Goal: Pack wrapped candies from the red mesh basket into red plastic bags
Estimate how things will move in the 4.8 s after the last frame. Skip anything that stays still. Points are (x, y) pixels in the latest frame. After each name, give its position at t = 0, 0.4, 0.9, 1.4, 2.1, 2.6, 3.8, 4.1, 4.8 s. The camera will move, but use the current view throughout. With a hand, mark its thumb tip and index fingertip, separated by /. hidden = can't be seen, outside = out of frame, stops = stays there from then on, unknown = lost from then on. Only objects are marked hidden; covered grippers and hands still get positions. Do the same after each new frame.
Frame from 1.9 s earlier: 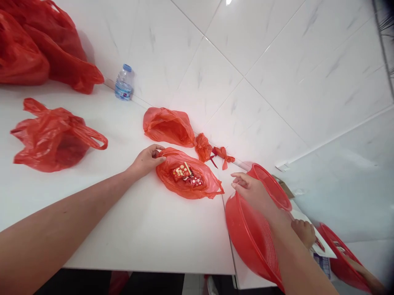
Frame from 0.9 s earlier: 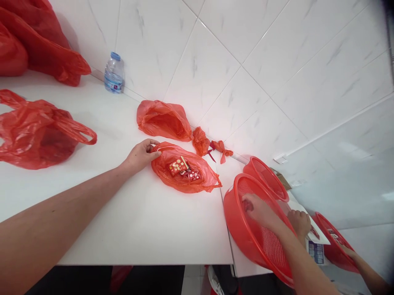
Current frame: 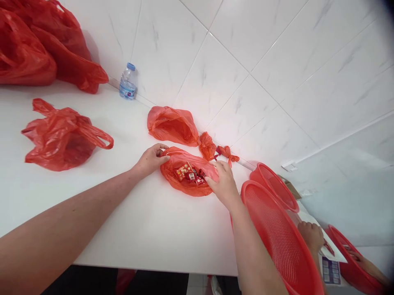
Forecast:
red plastic bag: (188, 173) (191, 174) (204, 162) (200, 166) (202, 169) (190, 166) (190, 170) (191, 173) (191, 174)
left hand: (172, 157)/(170, 150) (172, 156)/(169, 150) (193, 118)/(190, 107) (190, 130)/(184, 102) (196, 146)/(195, 142) (182, 149)/(183, 148) (190, 154)/(190, 154) (194, 159)/(189, 147) (189, 151)/(189, 152)
right hand: (209, 177)/(211, 162) (217, 190)/(226, 187) (252, 162)/(244, 166) (244, 170)/(250, 167) (228, 161)/(223, 154) (207, 157)/(205, 158) (199, 158)/(193, 150) (201, 156)/(195, 158) (205, 156)/(196, 162)

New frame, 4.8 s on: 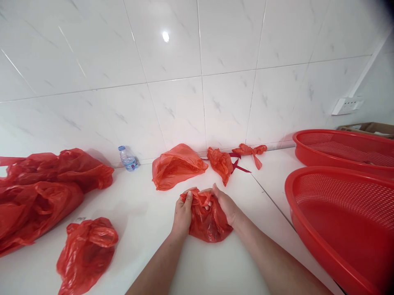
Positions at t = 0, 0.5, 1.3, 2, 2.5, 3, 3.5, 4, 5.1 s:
red plastic bag: (208, 217) (207, 217) (210, 218) (212, 218) (207, 210) (203, 203) (198, 207) (141, 199) (111, 226)
red plastic bag: (220, 164) (220, 164) (220, 164) (220, 164) (220, 164) (220, 164) (220, 164) (220, 164) (183, 219)
left hand: (192, 192)/(196, 189) (191, 193)/(194, 188) (201, 199)/(206, 194) (200, 199)/(205, 196) (184, 195)/(188, 188) (168, 191)/(172, 195) (206, 209)/(202, 192) (138, 200)/(135, 190) unknown
right hand: (211, 187)/(206, 198) (203, 203)/(201, 190) (209, 198)/(201, 190) (212, 192)/(207, 186) (219, 185)/(220, 181) (227, 186)/(226, 186) (212, 195)/(214, 201) (219, 189)/(217, 185) (174, 254)/(156, 238)

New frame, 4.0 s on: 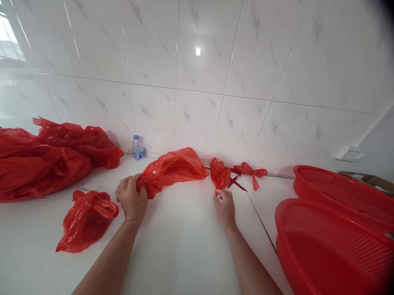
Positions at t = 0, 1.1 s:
red plastic bag: (148, 184) (119, 198)
red plastic bag: (220, 174) (188, 207)
right hand: (215, 196)/(213, 192) (164, 240)/(154, 220)

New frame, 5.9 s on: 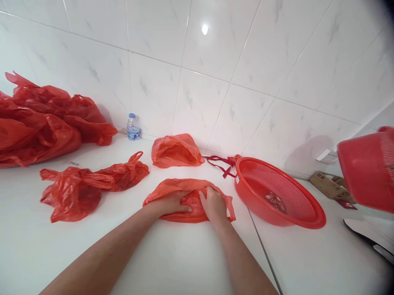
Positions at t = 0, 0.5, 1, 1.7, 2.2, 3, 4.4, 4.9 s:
red plastic bag: (190, 199) (192, 205) (188, 203) (198, 190) (187, 212) (183, 193) stops
red mesh basket with sticker: (277, 193) (277, 193) (277, 193) (277, 193) (277, 193) (276, 196) (247, 261) (247, 261)
right hand: (202, 191)/(202, 192) (201, 190)/(203, 180) (203, 190)/(201, 185) (264, 194)/(259, 189) (208, 202)/(208, 189) (266, 217)/(264, 209) unknown

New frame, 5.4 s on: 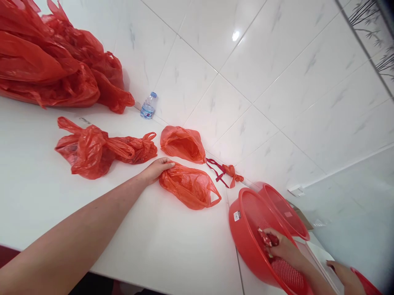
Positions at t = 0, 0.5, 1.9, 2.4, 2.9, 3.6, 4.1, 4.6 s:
red mesh basket with sticker: (268, 240) (268, 240) (289, 253) (283, 249) (277, 240) stops
handful of red and gold wrapped candies: hidden (228, 184) (187, 184) stops
single red and gold wrapped candy: hidden hidden (279, 277) hidden hidden (263, 208) hidden hidden

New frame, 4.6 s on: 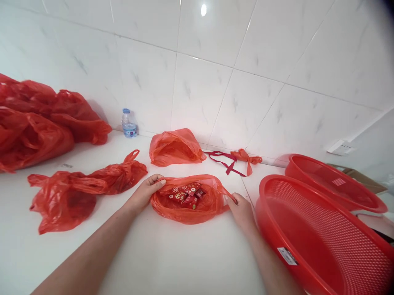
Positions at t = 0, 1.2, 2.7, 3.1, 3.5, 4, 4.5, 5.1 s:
red plastic bag: (188, 198) (190, 200) (181, 193) (199, 177) (202, 179) (203, 183) (201, 185) (203, 189)
left hand: (167, 182)/(165, 183) (157, 172)/(153, 161) (172, 225)/(168, 182) (179, 170)/(179, 167) (185, 172)/(188, 166) (184, 176)/(185, 171) (175, 171)/(184, 170) (183, 179)/(184, 176)
right hand: (227, 196)/(234, 205) (239, 195)/(235, 196) (200, 199)/(208, 172) (217, 184)/(212, 182) (223, 179)/(215, 173) (226, 184)/(223, 179) (222, 182)/(217, 180) (233, 178)/(221, 175)

